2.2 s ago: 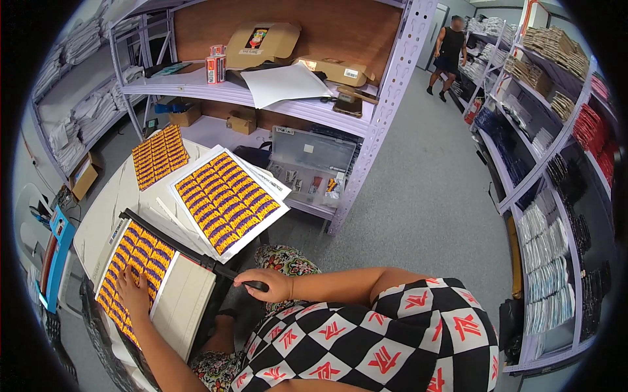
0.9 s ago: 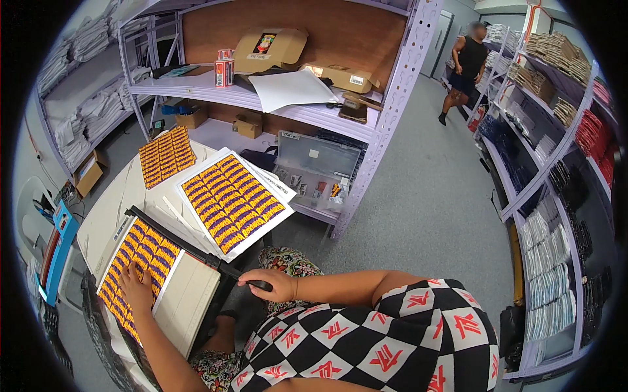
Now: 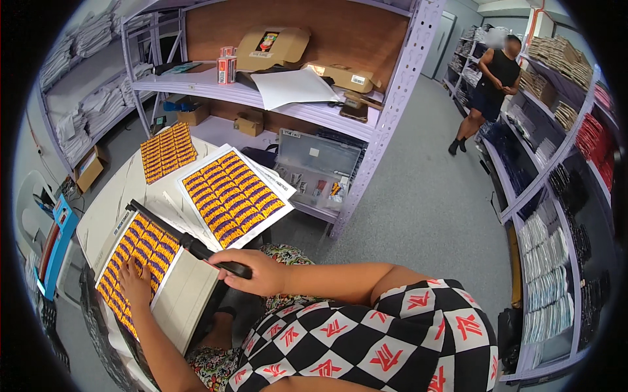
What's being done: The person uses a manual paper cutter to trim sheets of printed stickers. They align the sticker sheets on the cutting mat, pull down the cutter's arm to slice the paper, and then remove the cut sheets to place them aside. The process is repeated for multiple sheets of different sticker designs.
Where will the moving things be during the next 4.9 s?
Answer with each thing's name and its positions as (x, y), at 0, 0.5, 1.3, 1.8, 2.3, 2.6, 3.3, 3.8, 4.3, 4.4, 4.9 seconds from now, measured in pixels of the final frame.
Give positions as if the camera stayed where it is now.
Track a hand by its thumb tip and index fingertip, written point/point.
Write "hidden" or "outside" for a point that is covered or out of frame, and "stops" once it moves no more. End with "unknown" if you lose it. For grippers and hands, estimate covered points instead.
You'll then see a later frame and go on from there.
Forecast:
black paper cutter arm: (185, 240) (176, 234) (162, 234) (157, 227) (167, 229) (166, 230) (172, 234) (182, 236) (191, 239) (193, 240) (198, 241)
orange and purple sticker sheet: (136, 271) (138, 270) (159, 272) (154, 263) stops
left hand: (144, 269)/(131, 259) (145, 268)/(131, 261) (156, 275)/(145, 264) (134, 275)/(128, 269) stops
right hand: (227, 279)/(214, 262) (209, 271)/(196, 248) (208, 245)/(198, 229) (200, 231)/(192, 213) (216, 244)/(206, 223) (217, 244)/(207, 224) (227, 252)/(216, 232) (240, 262)/(227, 243) (250, 271)/(236, 252) (252, 273)/(238, 254) (255, 276)/(242, 259)

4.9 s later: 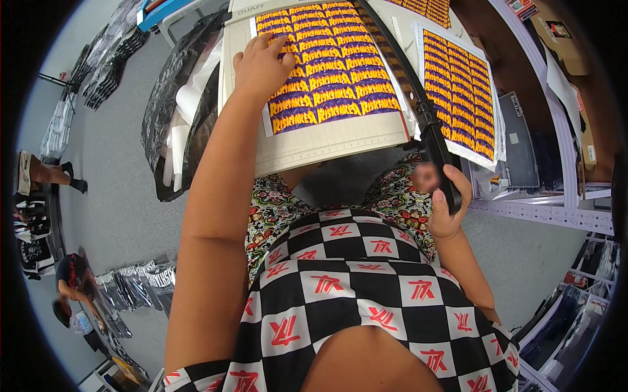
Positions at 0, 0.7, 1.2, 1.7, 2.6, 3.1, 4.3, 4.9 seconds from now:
black paper cutter arm: (420, 97) (416, 100) (416, 102) (415, 105) (416, 103) (410, 99) (442, 58) (437, 56)
orange and purple sticker sheet: (324, 65) (324, 65) (324, 69) (324, 68) (325, 66) (324, 66) (320, 61) (338, 127)
left hand: (286, 54)/(283, 36) (287, 55)/(282, 36) (286, 55)/(282, 35) (285, 56)/(281, 37) (383, 84)/(374, 54) (385, 81)/(376, 52) (382, 83)/(370, 54) (325, 82)/(307, 62)
right hand: (435, 191)/(444, 165) (430, 193)/(441, 170) (427, 193)/(437, 171) (424, 192)/(433, 171) (426, 196)/(432, 173) (418, 139)/(440, 92) (508, 161)/(508, 101) (479, 147)/(485, 105)

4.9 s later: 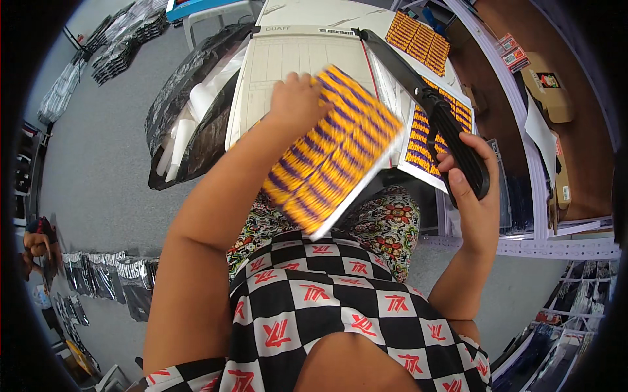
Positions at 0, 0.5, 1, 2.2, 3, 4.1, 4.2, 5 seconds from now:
black paper cutter arm: (427, 96) (428, 92) (428, 90) (415, 105) (408, 126) (402, 131) (402, 132) (402, 139)
orange and purple sticker sheet: (332, 150) (328, 89) (329, 96) hidden (330, 89) stops
left hand: (328, 108)/(315, 88) (320, 80)/(318, 64) (323, 76)/(323, 62) unknown
right hand: (452, 169)/(461, 138) (456, 168)/(464, 137) (463, 166)/(468, 134) (445, 193)/(453, 164) (419, 209)/(428, 188) (407, 213)/(415, 198) stops

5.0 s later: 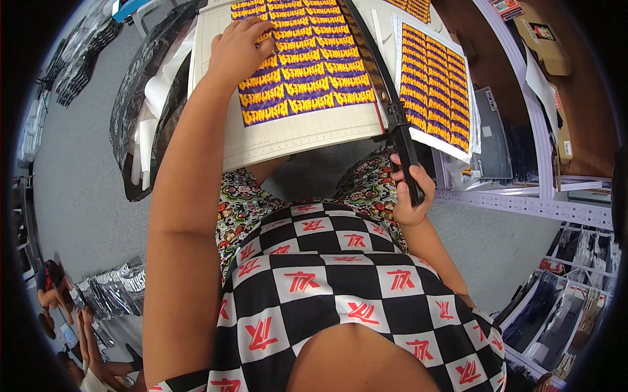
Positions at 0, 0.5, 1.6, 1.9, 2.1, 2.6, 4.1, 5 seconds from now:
black paper cutter arm: (391, 96) (386, 99) (380, 94) (376, 98) (382, 103) (374, 83) stops
orange and purple sticker sheet: (299, 54) (298, 47) (295, 54) (296, 52) (299, 49) (290, 86) outside outside
orange and purple sticker sheet: (434, 86) (434, 86) (434, 86) (434, 86) (434, 86) (434, 86) (434, 86) (461, 82)
left hand: (266, 39)/(266, 23) (340, 52)/(333, 28) (350, 61)/(344, 35) (347, 61)/(341, 35) (349, 62)/(343, 36) (234, 33)/(223, 18) (266, 100)/(272, 84) (262, 72)/(269, 64)
right hand: (400, 182)/(410, 166) (451, 156)/(464, 104) (382, 129)/(413, 81) (396, 147)/(431, 98) (386, 173)/(409, 127) (322, 156)/(308, 130) (413, 52)/(412, 31) (498, 120)/(492, 116)

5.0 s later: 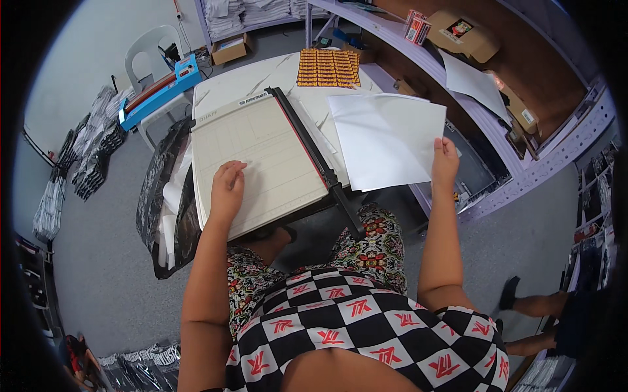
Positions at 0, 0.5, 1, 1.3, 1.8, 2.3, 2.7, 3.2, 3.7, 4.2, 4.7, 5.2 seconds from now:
orange and purple sticker sheet: (392, 125) (375, 122) (388, 126) (393, 129) (393, 132) (374, 132) (413, 111) (230, 154) (256, 176) stops
white paper sheet: (378, 162) (378, 162) (378, 162) (378, 162) (378, 162) (378, 162) (378, 162) (378, 162) (373, 138) (377, 140) (374, 129) (551, 80)
left hand: (241, 174)/(245, 167) (308, 152)/(310, 126) (345, 147)/(347, 130) (337, 148)/(331, 142) (342, 153)/(336, 136) (330, 156)/(314, 146) (332, 137)/(319, 125) (94, 180)/(90, 168) (266, 196)/(266, 177) unknown
right hand: (436, 138)/(432, 139) (403, 143)/(395, 137) (425, 147)/(423, 142) (429, 156)/(428, 151) (427, 162)/(427, 156) (402, 161)/(402, 155) (434, 150)/(433, 146) (320, 174)/(301, 179) (392, 181)/(373, 162) (400, 195)/(394, 178) (408, 171)/(406, 164) (568, 130)/(573, 128)

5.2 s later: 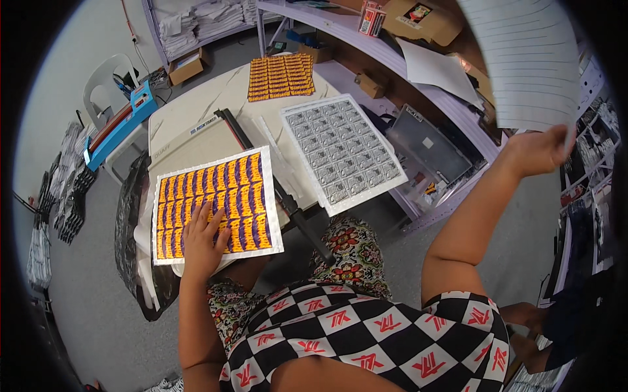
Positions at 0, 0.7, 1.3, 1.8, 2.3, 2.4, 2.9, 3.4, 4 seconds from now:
black paper cutter arm: (278, 189) (278, 189) (278, 189) (271, 133) (265, 135) (266, 139) (268, 153) (271, 161) (276, 171)
orange and purple sticker sheet: (213, 209) (212, 210) (213, 210) (208, 229) (199, 177) (200, 177) (200, 179) (200, 178) hidden
white paper sheet: (528, 61) (435, 70) (431, 73) stops
right hand: (551, 116)/(557, 113) (450, 87)/(442, 78) (328, 265)/(323, 235) (328, 179)/(320, 134) (288, 183)/(295, 146) (295, 184)/(298, 152) (309, 206)/(309, 174) (316, 219)/(313, 188) (319, 234)/(317, 205)

